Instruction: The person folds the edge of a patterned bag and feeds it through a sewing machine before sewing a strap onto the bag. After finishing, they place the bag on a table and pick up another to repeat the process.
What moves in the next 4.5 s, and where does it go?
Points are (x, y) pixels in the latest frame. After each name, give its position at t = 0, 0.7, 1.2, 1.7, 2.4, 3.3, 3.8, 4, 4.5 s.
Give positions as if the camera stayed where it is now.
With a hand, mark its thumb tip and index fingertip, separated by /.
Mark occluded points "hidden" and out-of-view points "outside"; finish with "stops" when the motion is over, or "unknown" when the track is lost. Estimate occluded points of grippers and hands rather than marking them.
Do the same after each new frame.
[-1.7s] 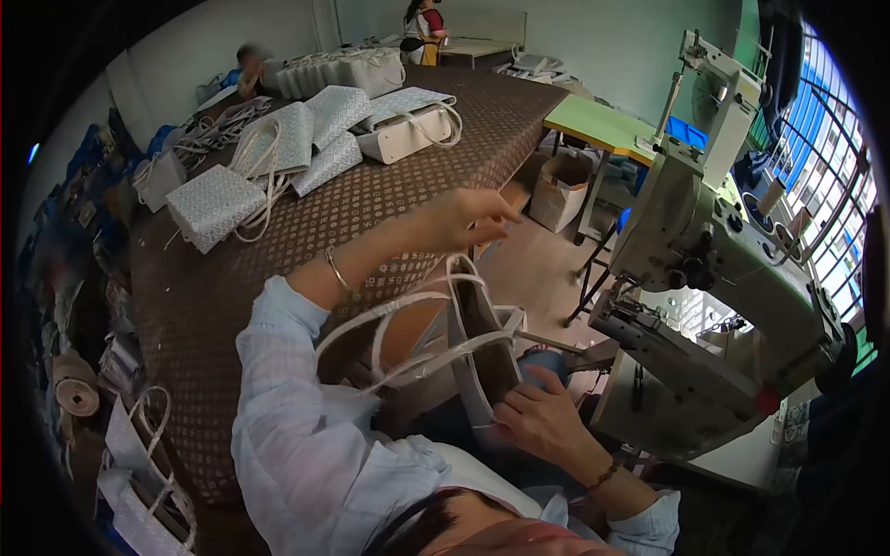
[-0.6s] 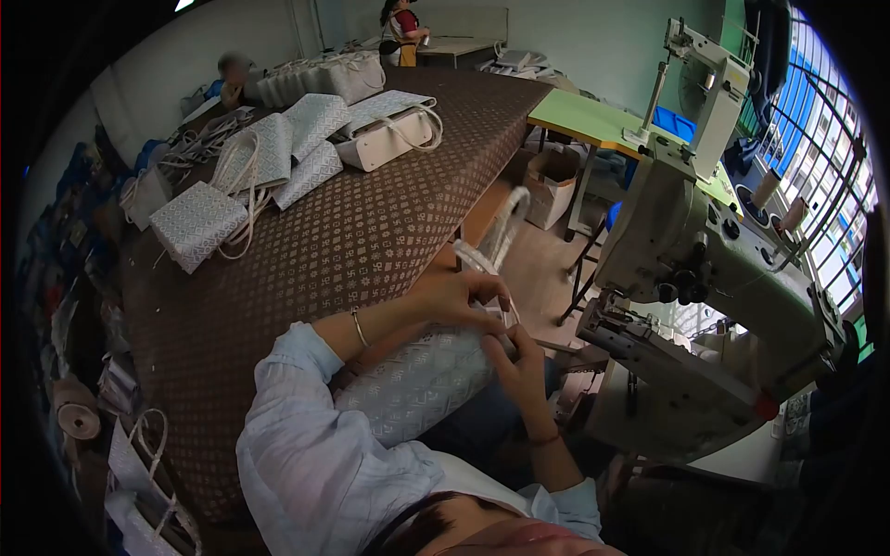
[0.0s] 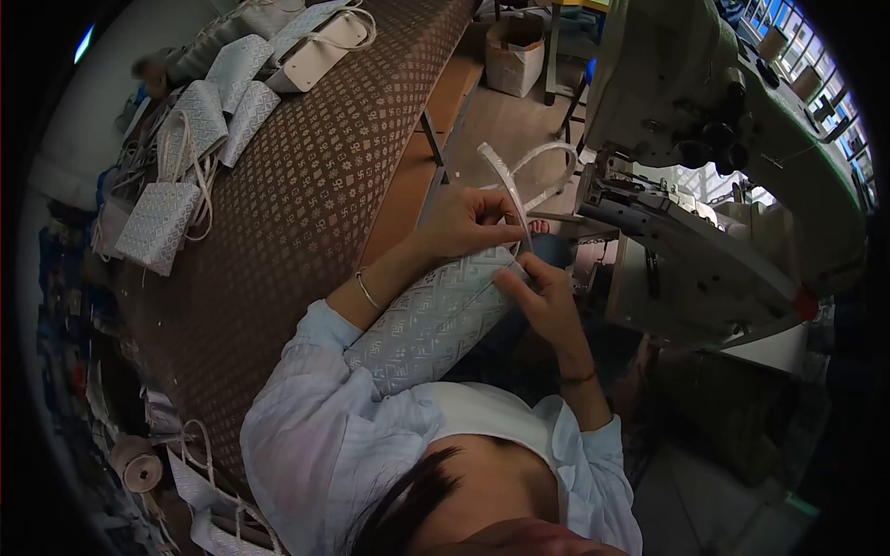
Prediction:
silver patterned handbag: (431, 320) (458, 294) (460, 271) (476, 247) (481, 215) (490, 164) (494, 167) (492, 164) (500, 178)
left hand: (519, 238)/(514, 230) (564, 225)/(570, 209) (548, 113)/(565, 152) (570, 158)/(582, 149) (604, 152)/(616, 142) (616, 136)/(628, 129) stops
right hand: (500, 277)/(508, 287) (536, 260)/(534, 278) (525, 248)/(523, 266) (563, 210)/(569, 206) (598, 208)/(597, 201) (583, 202)/(566, 210) (588, 207)/(569, 199) (589, 205)/(571, 195) (577, 223)/(578, 225)

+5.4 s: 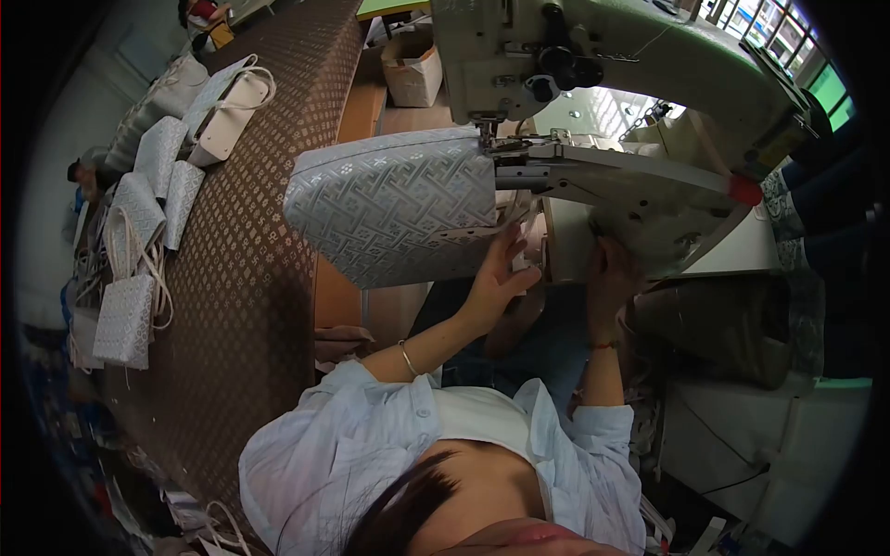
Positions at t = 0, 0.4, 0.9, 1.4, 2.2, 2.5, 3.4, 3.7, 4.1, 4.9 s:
silver patterned handbag: (394, 206) (388, 206) (399, 212) (399, 219) (392, 216) (389, 222) (394, 228) (398, 227) (399, 227) (398, 188)
left hand: (533, 271)/(517, 224) (432, 302)/(482, 270) (448, 382)/(473, 357) (479, 373)/(504, 358) (329, 297)/(319, 276) (284, 289)/(319, 238) (284, 253)/(325, 224) (277, 235)/(317, 218) (270, 213)/(310, 205) (280, 152)/(316, 149)
right hand: (605, 249)/(606, 240) (599, 240)/(602, 227) (514, 247)/(517, 242) (519, 339)/(506, 347) (481, 183)/(465, 196) (491, 178)/(468, 182) (489, 179)/(476, 178) stops

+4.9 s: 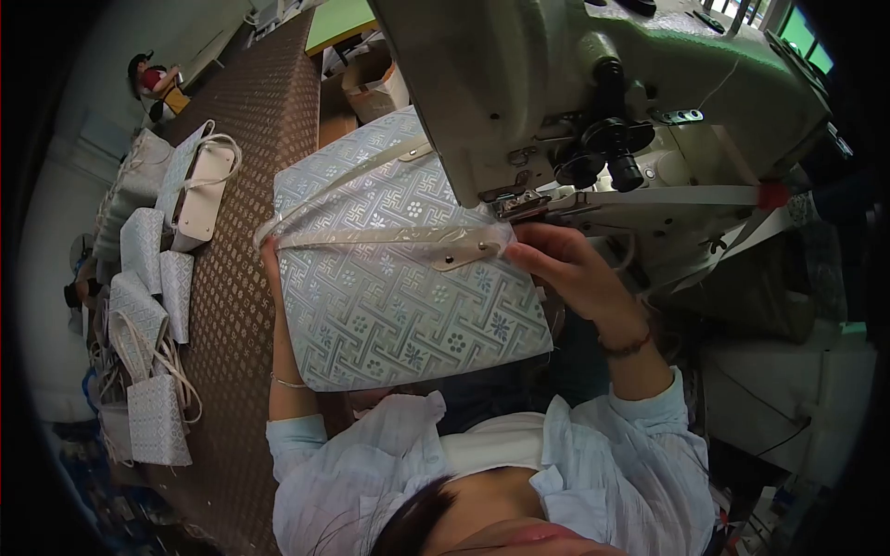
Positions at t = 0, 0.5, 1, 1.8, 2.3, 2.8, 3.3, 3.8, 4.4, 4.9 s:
silver patterned handbag: (403, 264) (389, 239) (397, 262) (426, 264) (423, 267) (422, 283) (429, 306) (414, 347) (409, 309) (416, 313)
left hand: (262, 241)/(300, 224) (266, 211)/(320, 196) (251, 300)/(304, 264) (426, 275)/(477, 267) (427, 262)/(482, 252) (451, 256)/(465, 238) (469, 312)/(481, 276) (390, 471)/(436, 484) (317, 343)/(332, 319) (288, 333)/(304, 309)
right hand: (511, 251)/(495, 248) (510, 259)/(496, 247) (492, 267)/(498, 273) (513, 258)/(502, 253) (511, 229)/(490, 243) (507, 250)/(489, 257) (501, 242)/(481, 254) (500, 240)/(479, 250) (508, 237)/(484, 248) (508, 246)/(487, 256)

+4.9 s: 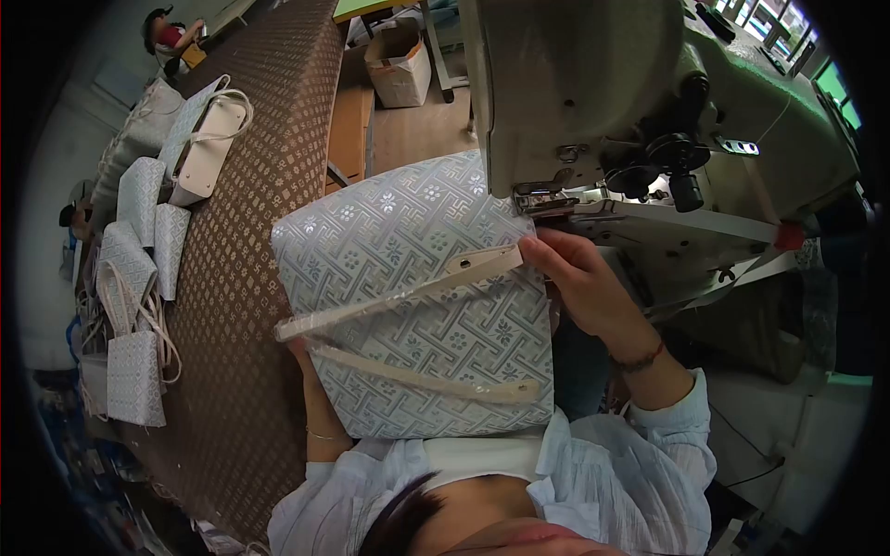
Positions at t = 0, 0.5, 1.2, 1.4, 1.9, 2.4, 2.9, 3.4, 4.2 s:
silver patterned handbag: (417, 299) (413, 274) (406, 227) (405, 221) (397, 243) (431, 265) (434, 249) (429, 256) (419, 263)
left hand: (278, 303)/(298, 280) (275, 272)/(299, 251) (273, 199)/(323, 184) (264, 192)/(326, 180) (239, 236)/(295, 210) (420, 293)/(481, 243) (433, 251)/(499, 247) (447, 240)/(500, 221) (444, 238)/(499, 216)
right hand: (528, 243)/(503, 250) (527, 246)/(507, 250) (530, 246)/(509, 248) (532, 247)/(510, 253) (515, 268)/(499, 273) (528, 235)/(503, 245) (538, 262)/(538, 232) (546, 246)/(543, 231) (860, 226)/(850, 201)

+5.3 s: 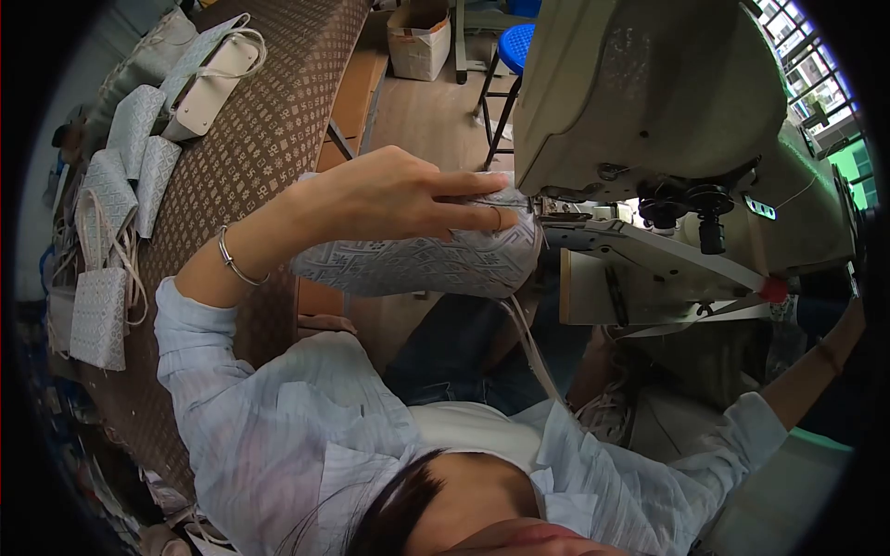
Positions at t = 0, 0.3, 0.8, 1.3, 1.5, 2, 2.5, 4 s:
silver patterned handbag: (424, 250) (431, 246) (424, 249) (411, 259) (404, 272) (405, 272) (406, 265) (274, 350)
black thread snips: (616, 295) (616, 295) (616, 295) (616, 295) (615, 297) (583, 294) (544, 264) (446, 283)
left hand: (449, 236)/(507, 225) (457, 237)/(517, 228) (454, 250)/(504, 188) (519, 276)/(493, 196) (507, 309)/(507, 214) (481, 301)/(513, 239) (474, 301)/(514, 249) (305, 327)/(260, 265)

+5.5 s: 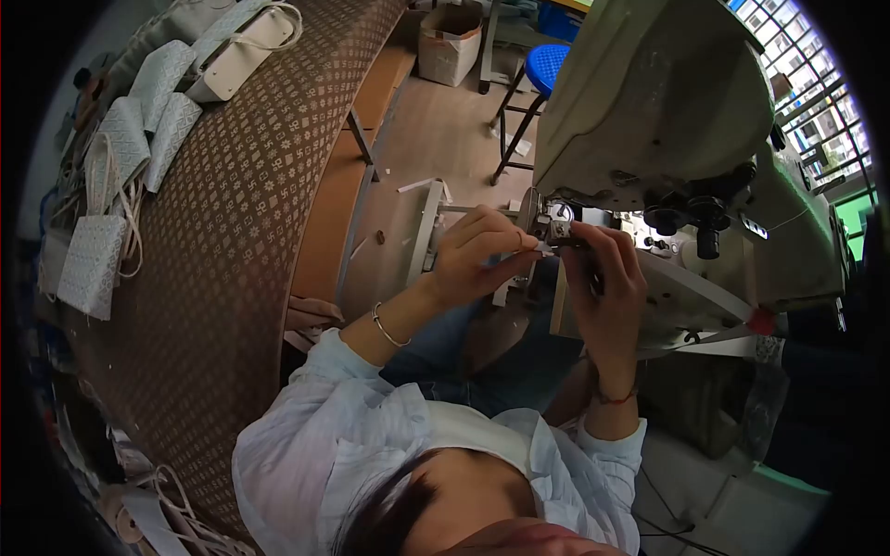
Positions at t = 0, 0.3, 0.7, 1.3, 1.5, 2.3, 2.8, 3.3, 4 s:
silver patterned handbag: (115, 146) (115, 146) (115, 146) (115, 146) (115, 146) (115, 146) (115, 146) (115, 146) (115, 196)
black thread snips: (590, 271) (602, 300) (623, 313) (673, 279) (671, 279) (605, 252) (587, 298) (588, 284) hidden
metal swing-out binder attachment: (565, 239) (568, 266) (568, 271) (572, 273) (572, 273) (568, 214) (588, 211) hidden hidden
white binding tape: (681, 281) (696, 285) (702, 289) (705, 273) (709, 275) (697, 286) hidden hidden hidden
left hand: (533, 258)/(530, 241) (544, 293)/(546, 270) (544, 281)/(539, 250) (547, 288)/(545, 260) (548, 287)/(545, 258) (476, 201)/(499, 238) (425, 135)/(445, 178) (170, 212)/(148, 217) (181, 259)/(156, 248)
right hand: (572, 257)/(579, 228) (578, 287)/(585, 265) (596, 293)/(609, 272) (657, 253)/(662, 247) (652, 255)/(658, 246) (583, 236)/(600, 219) (573, 292)/(582, 283) (591, 286)/(596, 274) (595, 280)/(601, 270)

